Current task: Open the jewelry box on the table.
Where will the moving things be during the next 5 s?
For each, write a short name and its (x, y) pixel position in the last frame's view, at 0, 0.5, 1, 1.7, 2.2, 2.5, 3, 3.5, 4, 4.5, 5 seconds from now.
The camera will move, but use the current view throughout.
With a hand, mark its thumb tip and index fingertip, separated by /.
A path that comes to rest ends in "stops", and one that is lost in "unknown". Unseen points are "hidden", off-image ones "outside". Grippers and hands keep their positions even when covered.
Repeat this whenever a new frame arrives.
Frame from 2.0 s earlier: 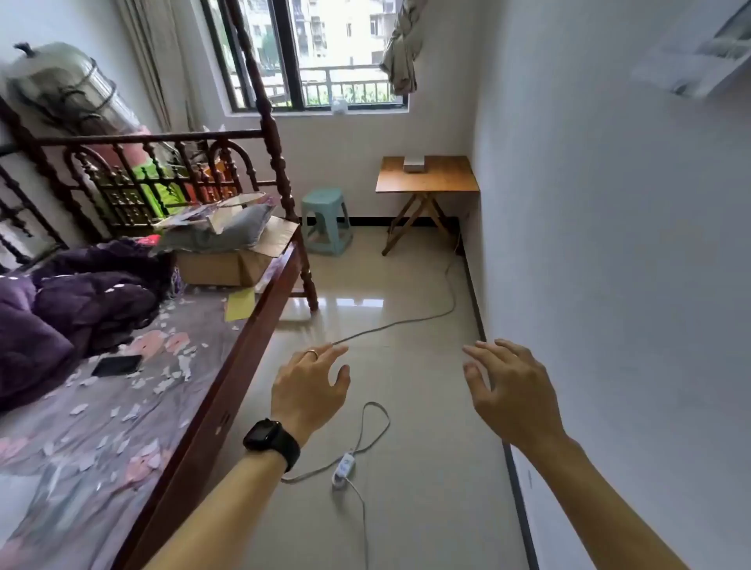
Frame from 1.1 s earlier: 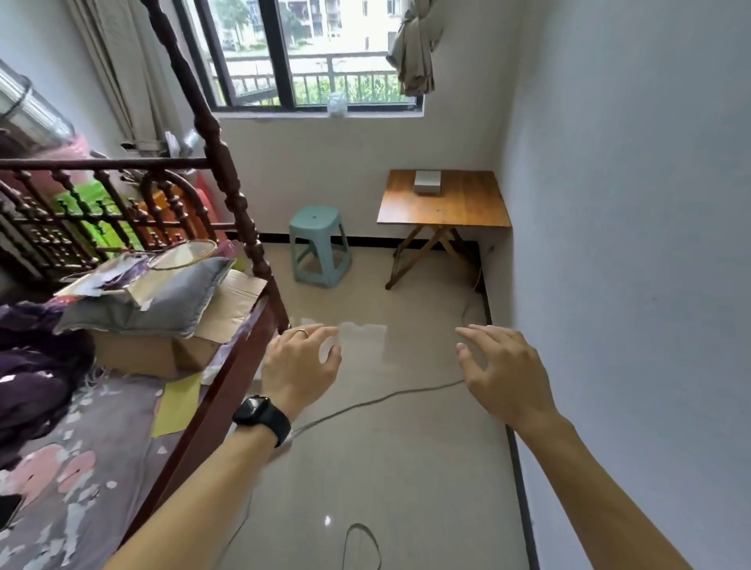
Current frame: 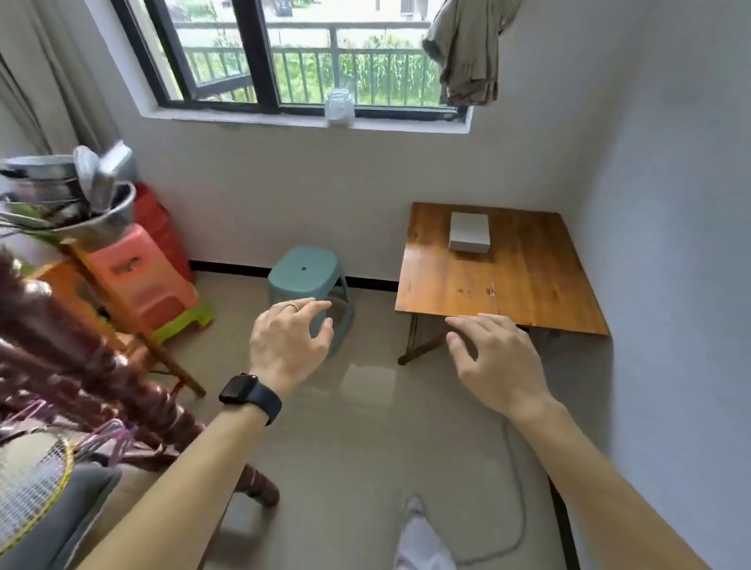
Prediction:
gray jewelry box: (469, 232) (469, 232) (469, 232) (469, 232) (469, 232) (469, 232) (468, 230) (449, 229) (434, 230) stops
left hand: (326, 321)/(325, 303) (314, 215)/(312, 207) (343, 167)/(345, 163) (434, 171)/(440, 175) (463, 198)/(474, 201) (459, 212)/(472, 212) (458, 224)/(470, 224) (439, 222)/(453, 221) (419, 234)/(437, 223) (419, 227)/(437, 222) (423, 226)/(441, 216)
right hand: (453, 336)/(448, 321) (397, 205)/(394, 200) (400, 172)/(403, 171) (451, 195)/(456, 198) (454, 218)/(460, 223) (451, 228)/(459, 236) (447, 242)/(462, 241) (432, 244)/(445, 239) (417, 242)/(430, 238) (417, 244)/(430, 240) (418, 238)/(430, 245)

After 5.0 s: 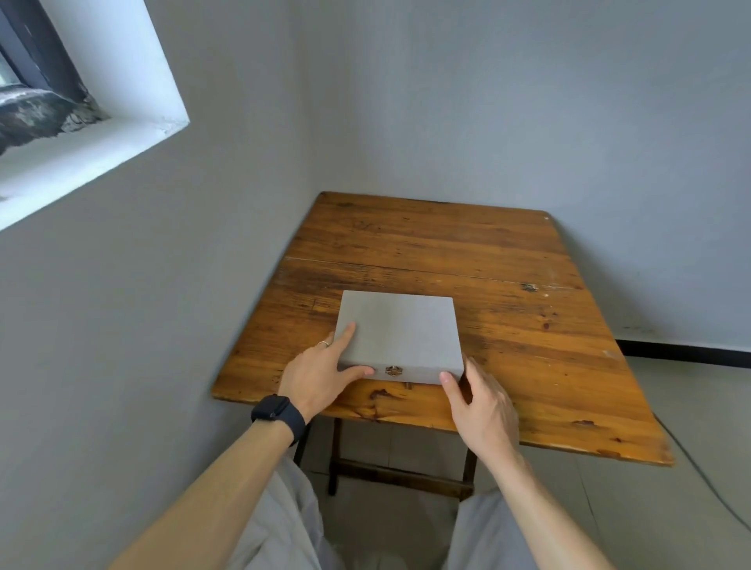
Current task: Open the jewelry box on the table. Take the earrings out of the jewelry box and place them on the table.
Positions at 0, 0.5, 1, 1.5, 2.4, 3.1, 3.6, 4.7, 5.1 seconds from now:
gray jewelry box: (399, 336) (403, 331) (421, 290) (422, 275) stops
turquoise feather earring: hidden hidden hidden hidden (395, 229) (391, 236) (394, 226) (343, 390) (339, 398)
turquoise feather earring: hidden hidden hidden hidden (398, 230) (394, 236) (398, 225) (352, 389) (350, 394)
left hand: (370, 363)/(347, 314) (377, 318)/(349, 287) (379, 228)/(368, 222) (389, 201)/(383, 206) (390, 321)/(366, 289) (390, 323)/(364, 290) (389, 324)/(363, 290) (351, 342)/(360, 340) (341, 342)/(350, 342)
right hand: (447, 373)/(455, 352) (448, 370)/(459, 350) (463, 336)/(477, 309) (466, 334)/(479, 306) (457, 327)/(468, 302) (393, 220)/(401, 225) (398, 207)/(403, 208) (354, 357)/(350, 354) (364, 351)/(357, 347)

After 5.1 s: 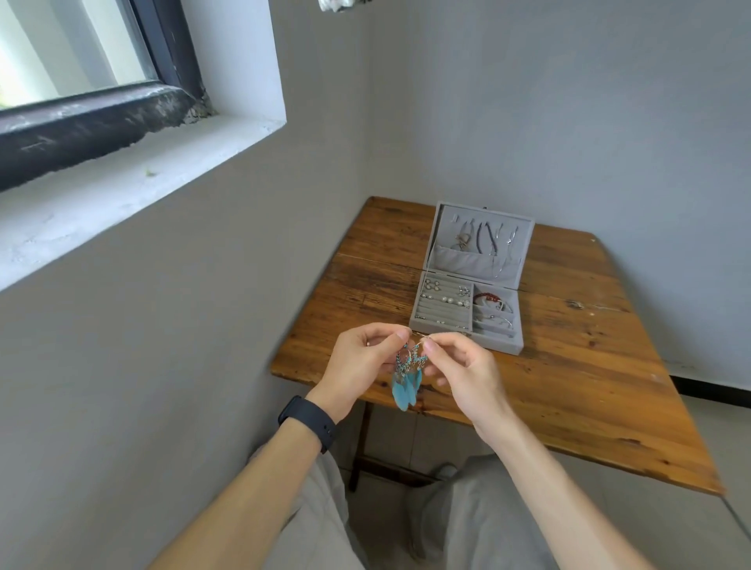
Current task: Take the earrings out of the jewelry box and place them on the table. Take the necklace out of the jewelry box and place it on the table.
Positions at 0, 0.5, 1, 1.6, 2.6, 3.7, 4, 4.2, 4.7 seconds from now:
turquoise feather earring: (401, 382) (351, 379) (328, 397) (341, 367) (350, 355) (342, 351) stops
turquoise feather earring: (413, 378) (407, 375) (354, 399) (365, 374) (366, 365) (362, 358) stops
left hand: (405, 331)/(411, 333) (356, 330)/(362, 331) (337, 352)/(340, 353) (356, 323)/(355, 323) (347, 335)/(349, 321) (372, 299)/(375, 290) (423, 243)/(416, 219) (441, 233)/(425, 205) (434, 241)/(429, 218)
right hand: (426, 342)/(421, 337) (413, 343)/(408, 344) (366, 364)/(362, 361) (369, 331)/(368, 329) (372, 344)/(378, 333) (432, 302)/(427, 288) (462, 254)/(463, 245) (464, 230)/(468, 233) (475, 214)/(472, 221)

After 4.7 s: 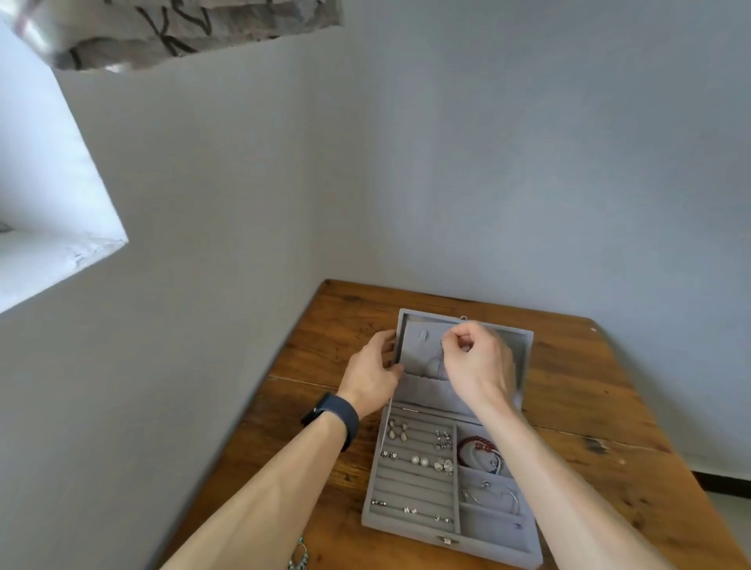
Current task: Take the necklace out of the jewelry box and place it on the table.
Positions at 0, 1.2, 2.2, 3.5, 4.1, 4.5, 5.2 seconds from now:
necklace with white disc pendant: (435, 364) (570, 566) hidden outside outside outside hidden
left hand: (398, 364)/(391, 329) (507, 280)/(509, 288) (336, 432)/(346, 440) (563, 432)/(555, 430) (589, 436)/(579, 434) (595, 438)/(582, 435) (554, 527)/(547, 480)
right hand: (451, 332)/(449, 340) (538, 257)/(522, 274) outside outside outside outside outside

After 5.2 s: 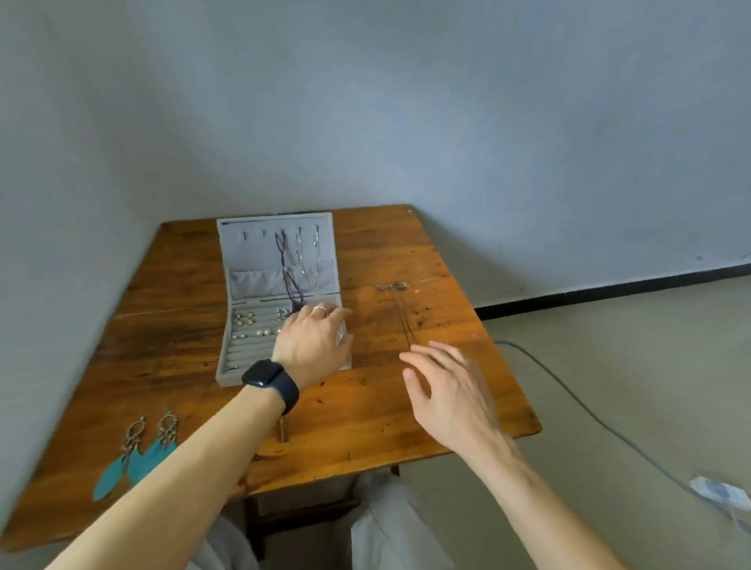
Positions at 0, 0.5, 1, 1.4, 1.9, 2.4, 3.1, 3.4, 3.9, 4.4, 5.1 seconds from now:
dark red cord necklace: (287, 270) (287, 270) (286, 276) (282, 265) (238, 202) (204, 377) (245, 414) (257, 418) (246, 446) (249, 463) (395, 397)
left hand: (349, 332)/(348, 308) (255, 306)/(256, 280) (241, 252)/(210, 215) (233, 252)/(218, 225) (220, 169)/(216, 152) (226, 248)/(225, 265) (194, 306)/(208, 317) (197, 339)/(212, 345) (204, 350)/(231, 351) (218, 351)/(232, 359) (341, 291)/(337, 297)
right hand: (411, 370)/(403, 356) (307, 291)/(304, 277) (267, 240)/(289, 245) (280, 209)/(285, 221) (246, 146)/(259, 166) (216, 270)/(217, 294) (332, 436)/(326, 446) (353, 447)/(350, 454) (326, 471)/(326, 460) (344, 501)/(343, 492) (456, 481)/(455, 459)

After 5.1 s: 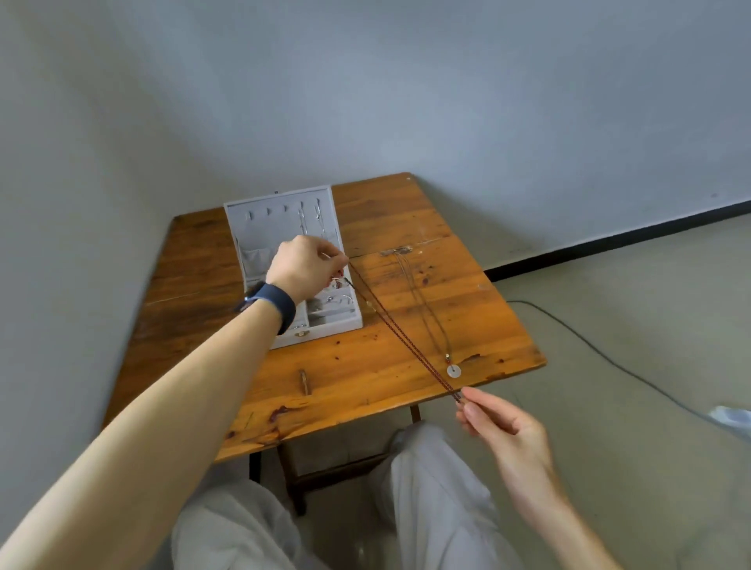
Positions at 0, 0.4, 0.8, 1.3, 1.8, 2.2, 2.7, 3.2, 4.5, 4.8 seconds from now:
gray jewelry box: (289, 239) (289, 239) (289, 239) (289, 239) (289, 239) (289, 239) (289, 239) (289, 239) (297, 271) (296, 270)
dark red cord necklace: (399, 330) (478, 284) (476, 279) (473, 285) (473, 284) (455, 286) stops
left hand: (346, 254)/(343, 259) (428, 244)/(424, 245) (430, 255)/(425, 257) (431, 256)/(427, 257) (432, 252)/(430, 256) (430, 266)/(429, 266) (425, 272)/(421, 264) (343, 308)/(338, 282) (256, 214)/(255, 191) (258, 214)/(254, 190)
right hand: (467, 410)/(465, 391) (484, 376)/(486, 372) (483, 364)/(479, 364) (474, 366)/(475, 365) (478, 374)/(479, 366) (472, 387)/(475, 368) (487, 377)/(482, 362) (403, 315)/(397, 300) (302, 223)/(304, 219) (302, 211)/(303, 208)

